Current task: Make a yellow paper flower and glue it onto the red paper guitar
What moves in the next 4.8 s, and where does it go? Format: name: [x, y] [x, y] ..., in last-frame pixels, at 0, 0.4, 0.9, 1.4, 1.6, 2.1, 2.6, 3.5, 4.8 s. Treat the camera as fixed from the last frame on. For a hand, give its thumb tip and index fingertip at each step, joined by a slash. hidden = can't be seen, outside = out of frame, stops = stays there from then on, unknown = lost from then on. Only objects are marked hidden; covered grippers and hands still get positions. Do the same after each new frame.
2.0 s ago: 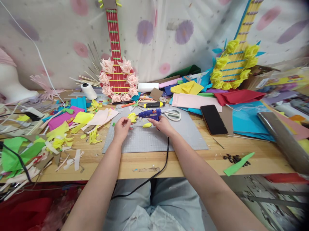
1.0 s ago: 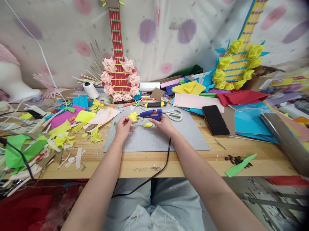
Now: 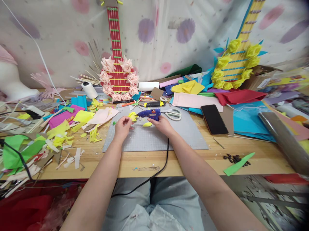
blue hot glue gun: [151, 114] [161, 110] [162, 110] [162, 110] [162, 110] [162, 109] [162, 109] [162, 109] [164, 109]
yellow paper petal: [133, 119] [129, 112] hidden hidden hidden hidden hidden hidden hidden
left hand: [133, 119]/[131, 120] [129, 115]/[128, 116] [129, 116]/[130, 118] [128, 116]/[129, 118] [129, 116]/[130, 118] [124, 120]/[129, 115] [133, 116]/[129, 112] [133, 116]/[128, 112] [146, 122]/[146, 124]
right hand: [148, 119]/[150, 119] [158, 110]/[159, 115] [157, 110]/[158, 115] [157, 110]/[157, 115] [157, 110]/[158, 115] [157, 110]/[157, 115] [158, 109]/[158, 115] [158, 109]/[158, 115] [159, 109]/[160, 113]

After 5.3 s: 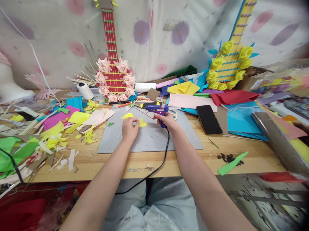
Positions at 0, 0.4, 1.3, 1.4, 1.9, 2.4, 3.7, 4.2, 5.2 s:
blue hot glue gun: [159, 110] [155, 114] [153, 113] [154, 113] [154, 112] [152, 115] [161, 110] stops
yellow paper petal: [141, 121] [133, 119] [134, 119] [135, 119] [135, 118] [134, 119] [125, 110] [124, 112] hidden
left hand: [139, 121]/[139, 122] [131, 119]/[131, 119] [133, 120]/[133, 119] [133, 120]/[133, 119] [134, 120]/[133, 120] [133, 120]/[133, 120] [124, 112]/[120, 111] [128, 112]/[124, 110] [129, 115]/[125, 110]
right hand: [155, 114]/[155, 116] [152, 118]/[156, 123] [150, 118]/[155, 122] [149, 118]/[155, 123] [151, 117]/[156, 122] [148, 120]/[152, 122] [155, 112]/[159, 118] stops

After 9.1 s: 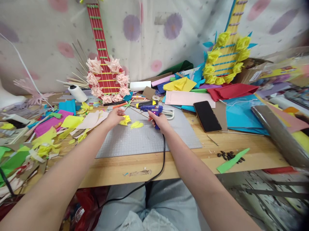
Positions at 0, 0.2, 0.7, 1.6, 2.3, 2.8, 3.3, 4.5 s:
blue hot glue gun: [154, 110] [154, 110] [155, 109] [159, 108] [164, 107] stops
yellow paper flower: [125, 120] [127, 117] [132, 116] [132, 116] [132, 116] [134, 116] [127, 113] [129, 116]
left hand: [127, 119]/[125, 113] [127, 116]/[124, 112] [121, 113]/[120, 112] [122, 100]/[121, 104] [135, 96]/[134, 100] [136, 116]/[132, 110] [131, 110]/[126, 111] [132, 109]/[130, 106]
right hand: [148, 111]/[150, 116] [148, 111]/[150, 117] [150, 110]/[151, 115] [154, 107]/[154, 113] [160, 105]/[158, 111] stops

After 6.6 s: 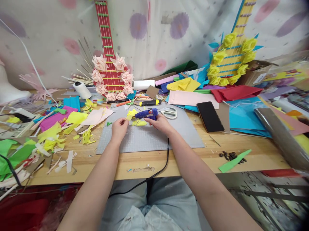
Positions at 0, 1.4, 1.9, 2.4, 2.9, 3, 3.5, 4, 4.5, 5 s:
blue hot glue gun: [148, 114] [150, 112] [145, 116] [148, 114] [162, 106] [163, 106] [162, 108] [157, 111] stops
yellow paper flower: [132, 114] [132, 114] [132, 114] [132, 114] [132, 114] [132, 114] [132, 114] [132, 114] [132, 114] [123, 119]
yellow paper petal: [129, 118] [131, 118] [131, 118] [131, 118] [121, 113] [121, 110] [116, 113] [116, 112] [114, 112] [118, 113]
left hand: [128, 120]/[129, 122] [130, 121]/[131, 123] [129, 120]/[131, 122] [129, 120]/[131, 122] [121, 116]/[123, 116] [120, 113]/[122, 113] [115, 114]/[115, 116] [117, 113]/[116, 115] [114, 112]/[114, 114] [118, 114]/[119, 115]
right hand: [145, 119]/[149, 123] [146, 116]/[149, 121] [143, 120]/[146, 122] [145, 119]/[147, 121] [157, 106]/[158, 114] [159, 106]/[159, 112] [157, 108]/[158, 112] [154, 115]/[159, 115] [138, 127]/[143, 119] [124, 124]/[127, 108]

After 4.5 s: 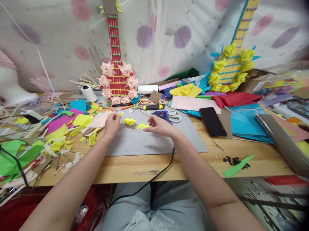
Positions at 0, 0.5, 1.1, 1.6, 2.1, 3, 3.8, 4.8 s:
yellow paper flower: [129, 121] [132, 123] [139, 121] [139, 121] [139, 121] [137, 121] [137, 122] [134, 115]
left hand: [120, 115]/[120, 117] [124, 117]/[125, 118] [132, 122]/[135, 118] [132, 123]/[136, 120] [131, 129]/[136, 118] [136, 120]/[127, 115] [137, 119]/[134, 116] [133, 112]/[128, 113]
right hand: [144, 130]/[149, 123] [130, 127]/[133, 111] [137, 124]/[138, 109] [137, 125]/[138, 109] [138, 124]/[140, 108] [136, 125]/[136, 109] [136, 126]/[136, 109] [163, 121]/[168, 118]

